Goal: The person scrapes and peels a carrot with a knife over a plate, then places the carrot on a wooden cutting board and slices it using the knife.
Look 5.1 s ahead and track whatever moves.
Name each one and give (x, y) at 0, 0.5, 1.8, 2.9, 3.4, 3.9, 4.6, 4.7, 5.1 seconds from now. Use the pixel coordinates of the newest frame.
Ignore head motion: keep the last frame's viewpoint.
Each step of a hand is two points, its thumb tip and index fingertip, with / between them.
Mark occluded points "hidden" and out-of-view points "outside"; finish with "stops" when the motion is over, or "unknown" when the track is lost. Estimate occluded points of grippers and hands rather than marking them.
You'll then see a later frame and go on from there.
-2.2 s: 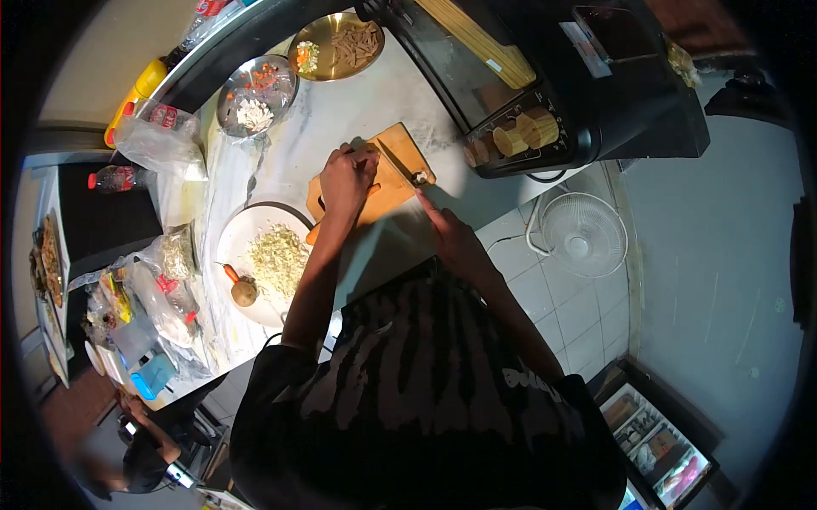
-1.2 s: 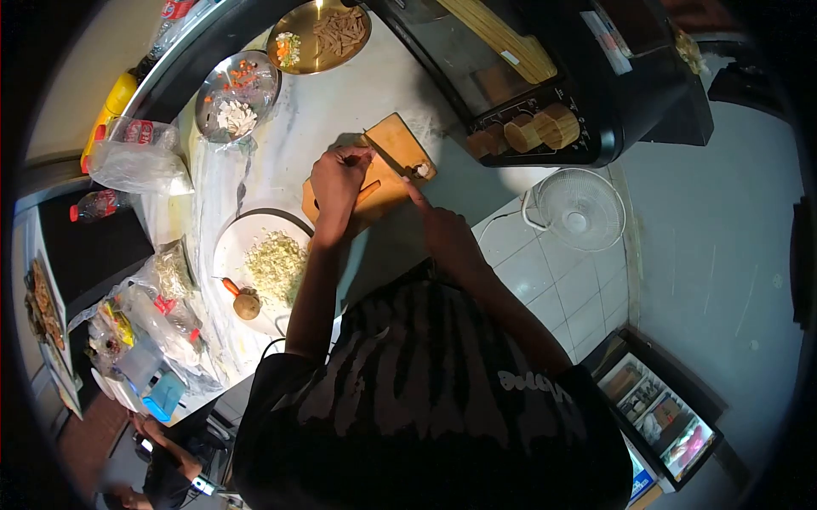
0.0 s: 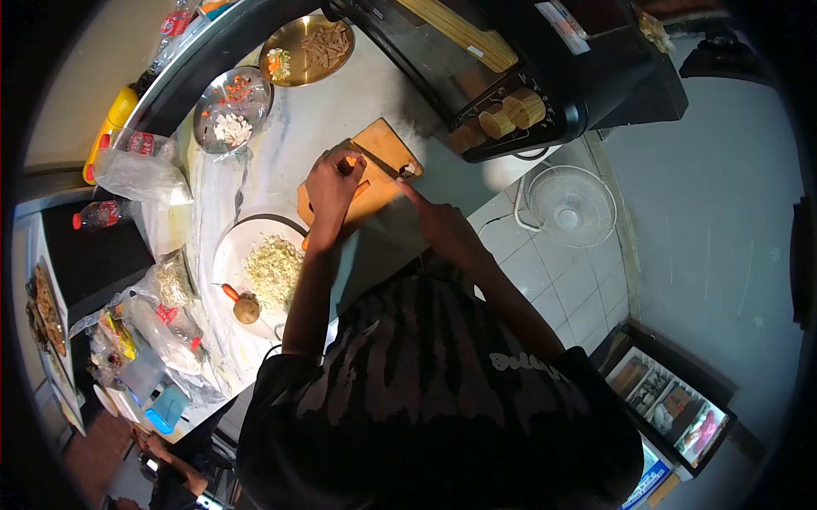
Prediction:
kitchen knife: (384, 168) (408, 170) (356, 127) (389, 117) (364, 121) (368, 119) (363, 122) stops
right hand: (429, 217)/(408, 187) (426, 203)/(420, 178) (372, 161)/(377, 149) (385, 150)/(390, 141) (376, 150)/(381, 142) (378, 155)/(384, 149) (371, 155)/(379, 150) (372, 154)/(379, 151) (378, 153)/(382, 146)

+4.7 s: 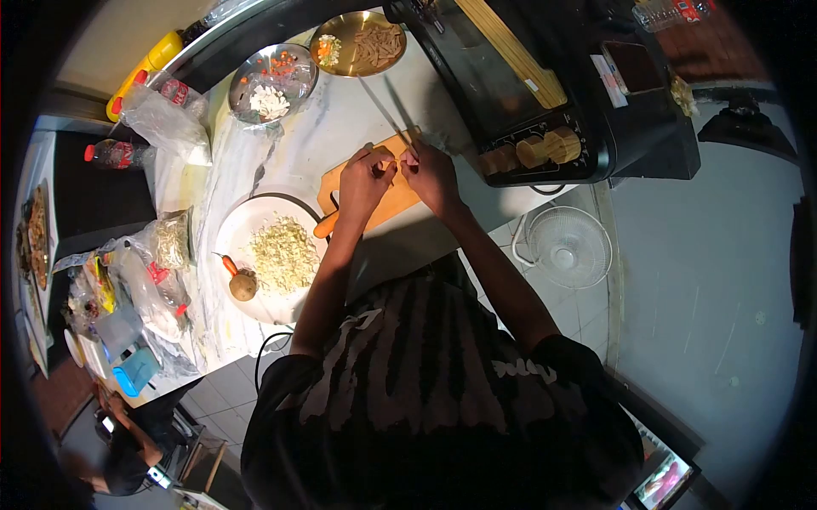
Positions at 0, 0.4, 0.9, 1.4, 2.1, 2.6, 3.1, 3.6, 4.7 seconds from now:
kitchen knife: (396, 129) (400, 127) (388, 130) (408, 125) (391, 128) (393, 129) (391, 129) (423, 163) (410, 173)
right hand: (403, 159)/(410, 157) (408, 159)/(414, 153) (404, 156)/(410, 155) (396, 161)/(407, 158) (402, 158)/(409, 157) (402, 157)/(408, 153) (402, 154)/(409, 151) (431, 186)/(428, 154) (434, 220)/(417, 179)

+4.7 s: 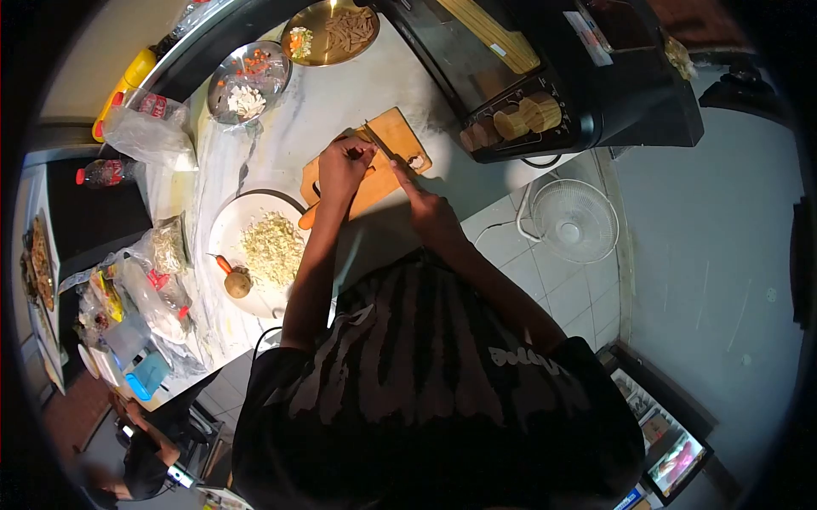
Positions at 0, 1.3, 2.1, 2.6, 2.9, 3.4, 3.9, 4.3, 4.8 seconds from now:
kitchen knife: (389, 156) (388, 154) (387, 156) (384, 155) (406, 151) (402, 158) (398, 168) (396, 173) (311, 255)
small garlic clove: (365, 154) (363, 154) (365, 149) (365, 150) (365, 154) (364, 155) (366, 154) (363, 155) (266, 266)
left hand: (373, 146)/(370, 143) (373, 143)/(370, 143) (368, 145)/(369, 142) (367, 145)/(366, 141) (368, 145)/(368, 139) (373, 146)/(371, 140) (373, 146)/(373, 140) (364, 149)/(364, 142) (265, 267)/(258, 256)
right hand: (420, 202)/(397, 161) (419, 197)/(397, 156) (411, 199)/(398, 158) (416, 199)/(395, 156) (420, 183)/(415, 144) (419, 185)/(412, 154) (412, 192)/(406, 158) (413, 193)/(402, 162) (334, 261)/(306, 242)

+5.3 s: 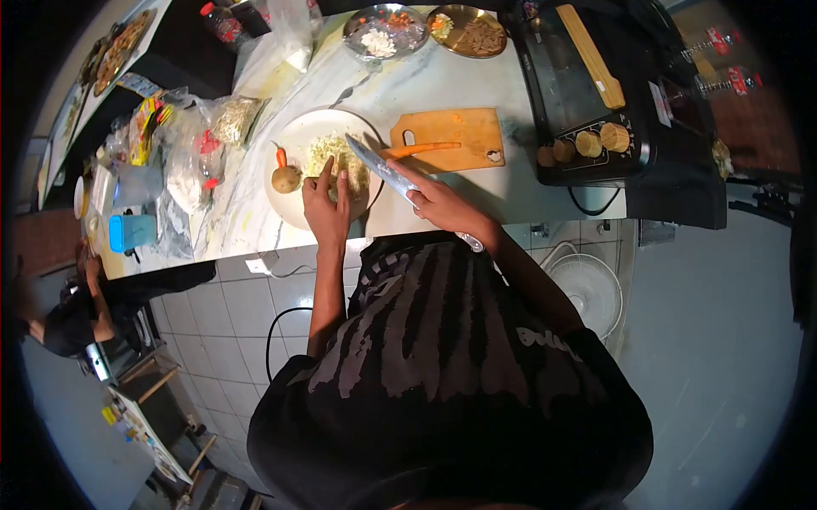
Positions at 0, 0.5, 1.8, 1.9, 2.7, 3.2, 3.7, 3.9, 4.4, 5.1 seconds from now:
kitchen knife: (387, 172) (498, 159) (516, 173) (521, 174) (513, 168) (506, 134) (487, 112) (484, 114) (484, 150) (476, 144)
small garlic clove: hidden hidden (486, 146) (492, 151) (479, 159) (475, 154) (461, 132) stops
left hand: (347, 170)/(333, 154) (444, 127)/(447, 114) (482, 140)/(487, 136) (486, 146)/(492, 142) (479, 154)/(479, 147) (473, 154)/(469, 145) (461, 134)/(462, 124) (468, 139)/(467, 127) (472, 134)/(468, 124) (467, 133)/(467, 131)
right hand: (409, 192)/(391, 158) (508, 188)/(511, 155) (508, 200)/(525, 172) (512, 202)/(532, 173) (498, 191)/(509, 176) (476, 152)/(494, 141) (470, 131)/(483, 126) (475, 132)/(487, 125) (485, 191)/(496, 153) (475, 195)/(486, 153)

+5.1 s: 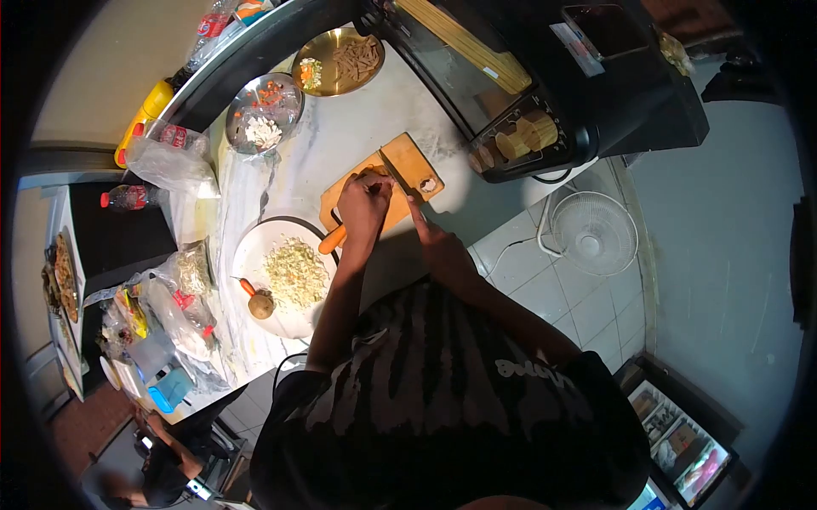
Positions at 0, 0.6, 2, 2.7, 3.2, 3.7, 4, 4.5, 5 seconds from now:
kitchen knife: (402, 186) (402, 182) (376, 151) (374, 155) (375, 156) (377, 152) (375, 153) (381, 150) (384, 151)
right hand: (427, 236)/(415, 193) (430, 228)/(414, 186) (396, 170)/(398, 165) (399, 179)/(402, 171) (395, 174)/(405, 172) (396, 171)/(404, 170) (394, 173)/(404, 170) (397, 173)/(408, 170) (400, 178)/(400, 171)

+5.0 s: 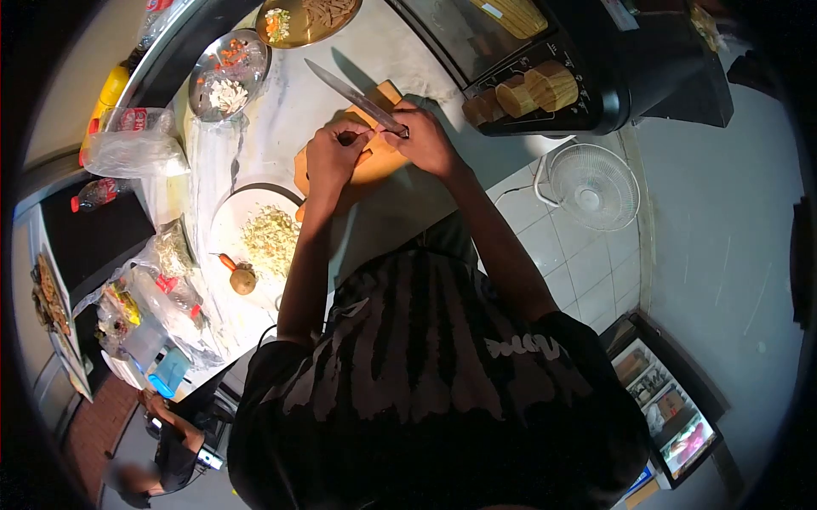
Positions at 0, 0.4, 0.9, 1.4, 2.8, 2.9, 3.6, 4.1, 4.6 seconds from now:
kitchen knife: (363, 103) (362, 107) (360, 106) (356, 104) (397, 127) (391, 131) (388, 134) (385, 133) (378, 125)
right hand: (382, 132)/(382, 124) (382, 130)/(383, 123) (381, 128)/(383, 121) (379, 123)/(382, 115) (421, 158)/(414, 126) (421, 175)/(409, 134) (424, 175)/(403, 137) (423, 187)/(400, 141) (414, 172)/(393, 130)

